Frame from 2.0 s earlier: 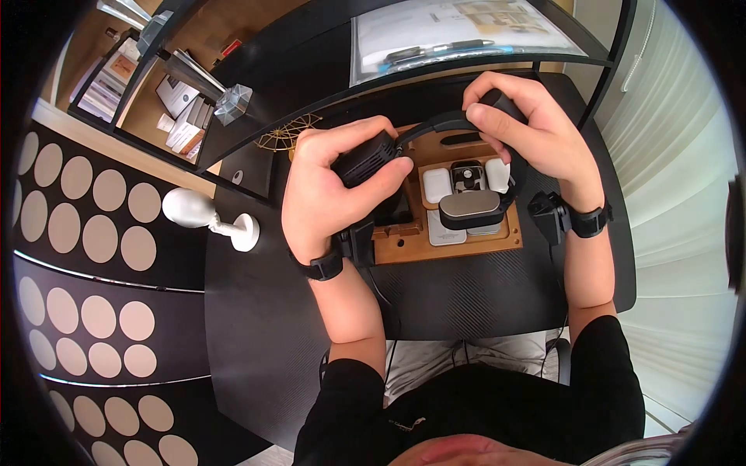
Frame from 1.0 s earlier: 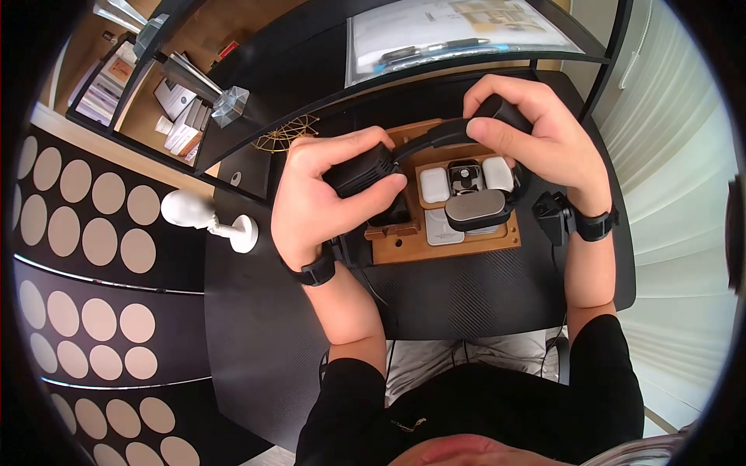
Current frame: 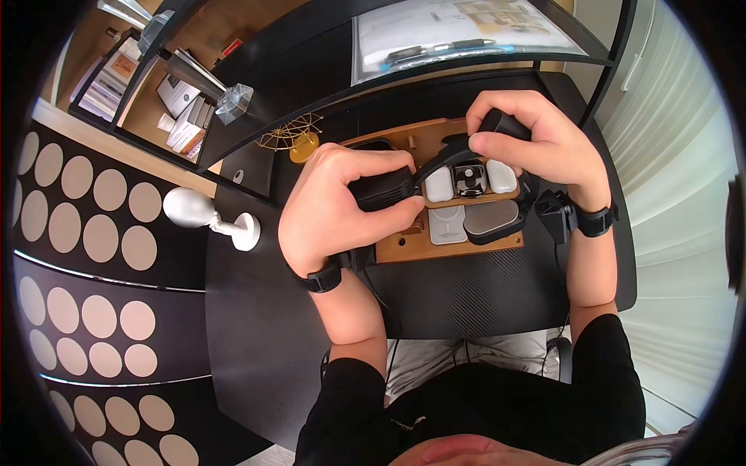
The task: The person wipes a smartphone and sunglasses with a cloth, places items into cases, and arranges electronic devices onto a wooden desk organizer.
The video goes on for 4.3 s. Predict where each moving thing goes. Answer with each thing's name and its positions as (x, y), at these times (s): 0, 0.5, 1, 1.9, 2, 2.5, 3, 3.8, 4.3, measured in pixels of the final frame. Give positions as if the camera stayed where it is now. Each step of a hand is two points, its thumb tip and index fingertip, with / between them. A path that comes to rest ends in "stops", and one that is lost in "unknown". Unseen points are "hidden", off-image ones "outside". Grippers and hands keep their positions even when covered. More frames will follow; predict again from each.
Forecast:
black neck fan with silver pads: (478, 140) (475, 152) (475, 144) (463, 125) (460, 123) (460, 121) (470, 118) (473, 136) (476, 146)
left hand: (415, 205)/(409, 178) (424, 207)/(419, 181) (423, 196)/(416, 171) (406, 161)/(396, 133) (405, 156)/(392, 130) (405, 151)/(391, 125) (386, 168)/(378, 128) (406, 194)/(402, 167) (412, 216)/(411, 189)
right hand: (472, 145)/(476, 144) (457, 170)/(463, 161) (457, 159)/(462, 153) (447, 134)/(454, 129) (443, 137)/(451, 126) (440, 144)/(451, 121) (456, 135)/(468, 120) (463, 151)/(476, 137) (463, 171)/(471, 151)

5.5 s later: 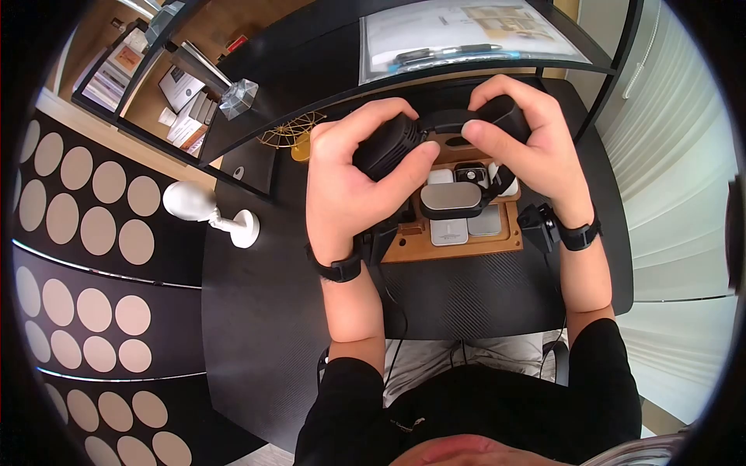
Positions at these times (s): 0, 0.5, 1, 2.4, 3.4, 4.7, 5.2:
black neck fan with silver pads: (476, 116) (479, 118) (481, 114) (483, 149) (489, 121) (502, 99) (535, 99)
left hand: (424, 153)/(414, 117) (408, 163)/(391, 130) (409, 158)/(390, 124) (432, 163)/(428, 162) (420, 132)/(402, 113) (447, 140)/(432, 82) (481, 149)/(457, 82)
right hand: (462, 133)/(474, 118) (471, 143)/(486, 113) (471, 139)/(490, 108) (478, 175)/(502, 130) (489, 147)/(507, 109) (486, 107)/(494, 102) (536, 66)/(523, 60)

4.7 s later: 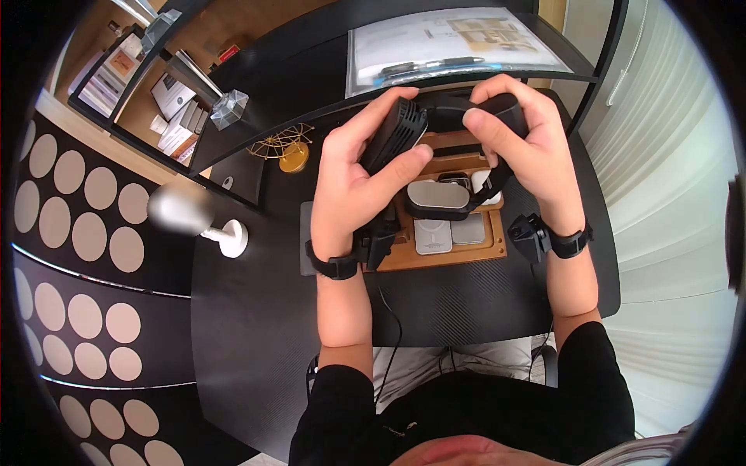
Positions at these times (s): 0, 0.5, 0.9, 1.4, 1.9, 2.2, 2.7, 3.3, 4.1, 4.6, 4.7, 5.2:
black neck fan with silver pads: (480, 112) (512, 111) (532, 111) (528, 113) (542, 133) (544, 128) (547, 130) (548, 128) (520, 111) (510, 119) (514, 126) (526, 149)
left hand: (427, 152)/(413, 97) (460, 159)/(438, 95) (437, 189)/(432, 155) (433, 184)/(423, 141) (444, 189)/(436, 150) (441, 194)/(433, 149) (463, 202)/(449, 152) (468, 189)/(454, 145) (434, 173)/(412, 125) (428, 156)/(412, 115) (427, 154)/(410, 112) (409, 142)/(406, 113)
right hand: (464, 120)/(472, 114) (513, 79)/(501, 73) (552, 65)/(529, 62) (551, 65)/(532, 66) (590, 87)/(555, 63) (577, 72)/(547, 57) (575, 84)/(541, 67) (596, 86)/(556, 72) (562, 88)/(569, 58) (548, 100)/(568, 77) (551, 106)/(578, 85) (577, 147)/(603, 139)

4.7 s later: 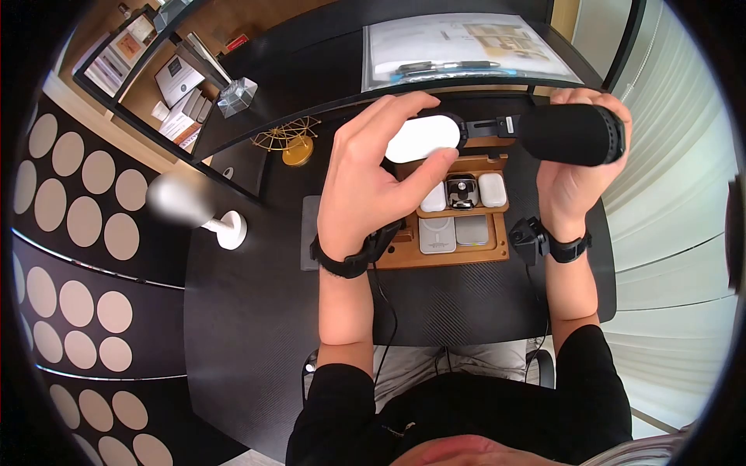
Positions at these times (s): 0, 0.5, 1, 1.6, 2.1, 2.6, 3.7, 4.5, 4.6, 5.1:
black neck fan with silver pads: (534, 130) (547, 153) (546, 153) (542, 148) (541, 147) (533, 139) (531, 135) (529, 130) (527, 133) (502, 127)
left hand: (448, 151)/(435, 109) (432, 138)/(430, 110) (432, 140)/(431, 112) (429, 142)/(430, 112) (429, 142)/(430, 114) (450, 164)/(437, 115) (465, 169)/(447, 112) (461, 167)/(443, 111) (459, 166)/(441, 111) (451, 167)/(435, 120)
right hand: (569, 115)/(594, 97) (594, 154)/(618, 148) (590, 154)/(614, 147) (578, 144)/(613, 146) (582, 141)/(608, 140) (577, 133)/(604, 110) (590, 129)/(577, 108) (588, 126)/(571, 105) (585, 128)/(572, 106) (516, 115)/(535, 95)

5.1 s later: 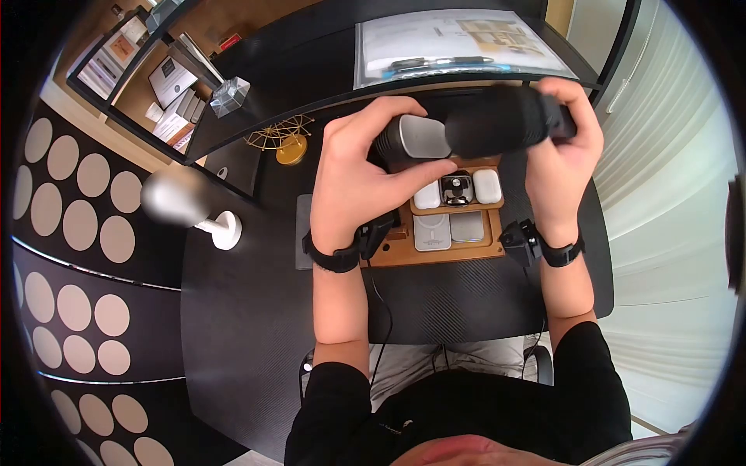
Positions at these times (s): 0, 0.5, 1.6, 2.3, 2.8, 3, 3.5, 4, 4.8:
black neck fan with silver pads: (495, 123) (478, 106) (528, 219) (520, 209) stops
black leather glasses case: hidden hidden hidden (328, 241) (326, 240) (319, 246) (395, 284) (401, 283) (430, 281)
left hand: (444, 165)/(428, 117) (453, 144)/(425, 96) (413, 192)/(416, 125) (291, 215)/(279, 208) (330, 239)/(318, 236) (303, 235)/(302, 236) (364, 292)/(364, 288) (415, 311)/(389, 274) (388, 301)/(392, 281)
right hand: (510, 111)/(529, 91) (492, 100)/(498, 57) (539, 206)/(541, 210) (544, 206)/(553, 192) (479, 280)/(481, 265) (466, 287)/(466, 272) (410, 300)/(408, 255) (418, 323)/(421, 275) (445, 298)/(443, 262)

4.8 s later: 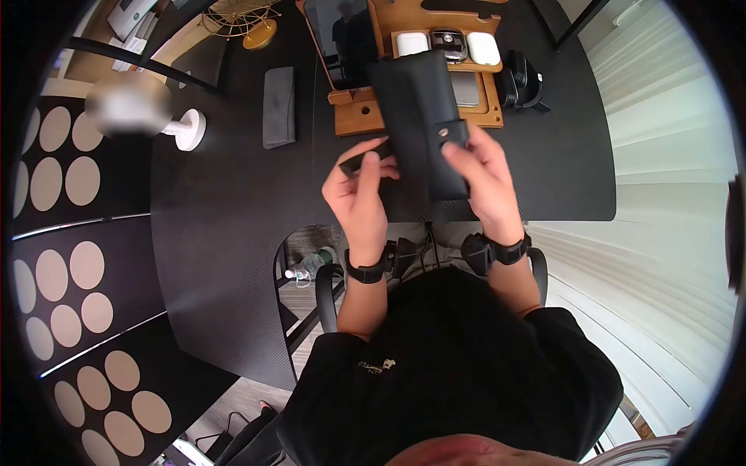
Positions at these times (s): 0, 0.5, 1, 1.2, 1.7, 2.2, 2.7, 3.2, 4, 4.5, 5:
black leather glasses case: (422, 126) (395, 135) (399, 146) (392, 143) (394, 138) (395, 135) (407, 140) (393, 141) (307, 115) (307, 107) (307, 107)
black sunglasses: hidden hidden (413, 130) (418, 136) (428, 153) (411, 125) (422, 129) (465, 133) (469, 133) (414, 159) (350, 184)
left hand: (369, 155)/(373, 134) (407, 172)/(378, 131) (369, 178)/(368, 152) (357, 178)/(351, 153) (353, 171)/(338, 162) (356, 168)/(347, 148) (388, 177)/(380, 138) (369, 166)/(359, 143) (283, 96)/(275, 71) (280, 98)/(274, 80) (272, 123)/(252, 98)
right hand: (441, 150)/(436, 111) (423, 170)/(421, 131) (426, 153)/(434, 115) (437, 147)/(442, 115) (453, 155)/(462, 151) (439, 152)/(441, 125) (422, 157)/(434, 134) (473, 144)/(459, 140) (475, 135)/(461, 142) (429, 160)/(429, 155) (360, 203)/(363, 176)

